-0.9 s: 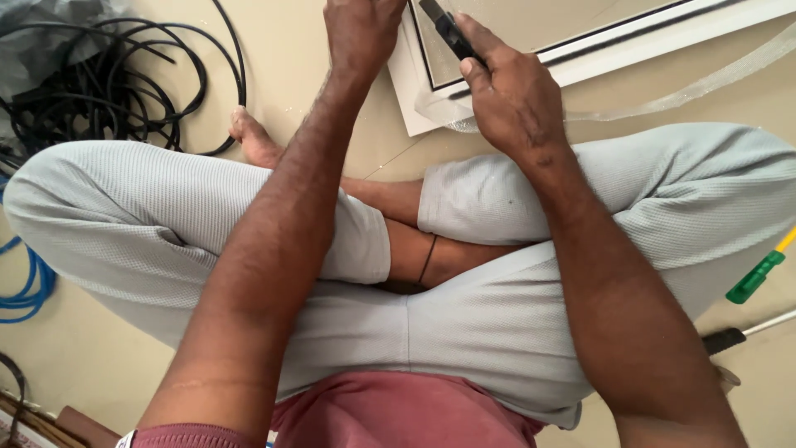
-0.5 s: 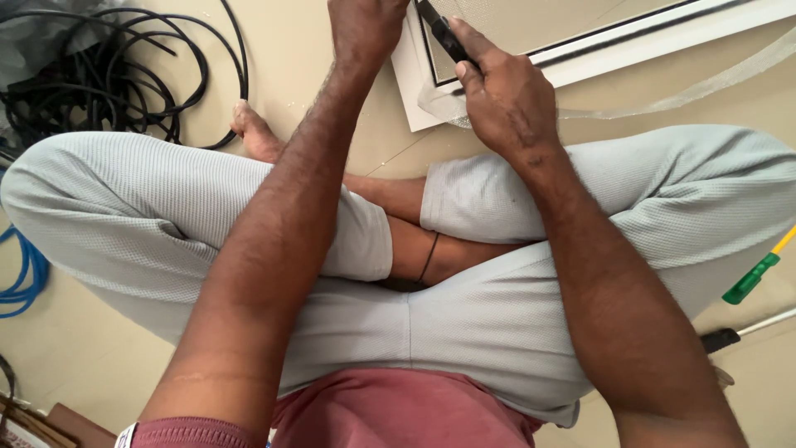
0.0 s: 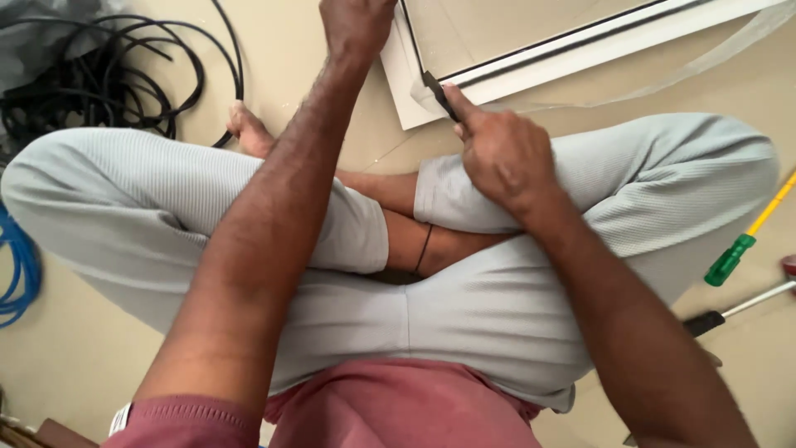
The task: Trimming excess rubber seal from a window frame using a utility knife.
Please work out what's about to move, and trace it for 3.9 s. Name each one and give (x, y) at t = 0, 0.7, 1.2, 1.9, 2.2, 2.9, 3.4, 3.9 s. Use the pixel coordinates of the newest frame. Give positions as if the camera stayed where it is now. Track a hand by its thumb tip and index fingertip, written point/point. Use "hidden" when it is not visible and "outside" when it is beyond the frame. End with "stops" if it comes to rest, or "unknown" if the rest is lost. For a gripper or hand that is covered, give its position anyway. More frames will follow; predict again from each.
black utility knife: (446, 103) (512, 64) (470, 51) (440, 56) (427, 55) (438, 85) (502, 54) (464, 115)
long translucent mesh strip: (603, 101) (629, 103) (624, 99) (596, 89) (594, 93) (602, 93) (613, 87) (597, 91)
left hand: outside (421, 10)/(399, 31) outside/(392, 12) outside/(388, 12) outside/(385, 6) outside/(376, 10) (408, 56)/(399, 58) (404, 48)/(399, 61)
right hand: (454, 118)/(445, 79) (511, 86)/(522, 40) (473, 75)/(476, 27) (448, 77)/(446, 32) (437, 81)/(435, 34) (451, 107)/(448, 62) (501, 77)/(510, 27) (477, 130)/(471, 96)

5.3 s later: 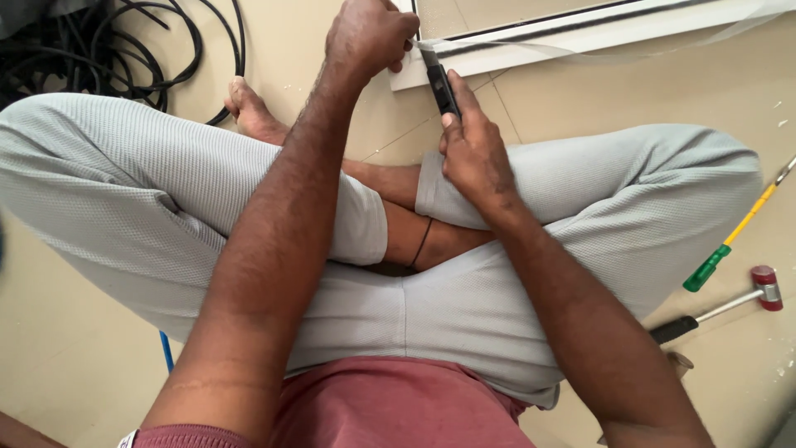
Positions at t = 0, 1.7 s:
black utility knife: (442, 91) (481, 99)
long translucent mesh strip: (597, 59) outside
left hand: (406, 24)/(404, 45) outside
right hand: (446, 117)/(451, 71) (482, 103)/(473, 104)

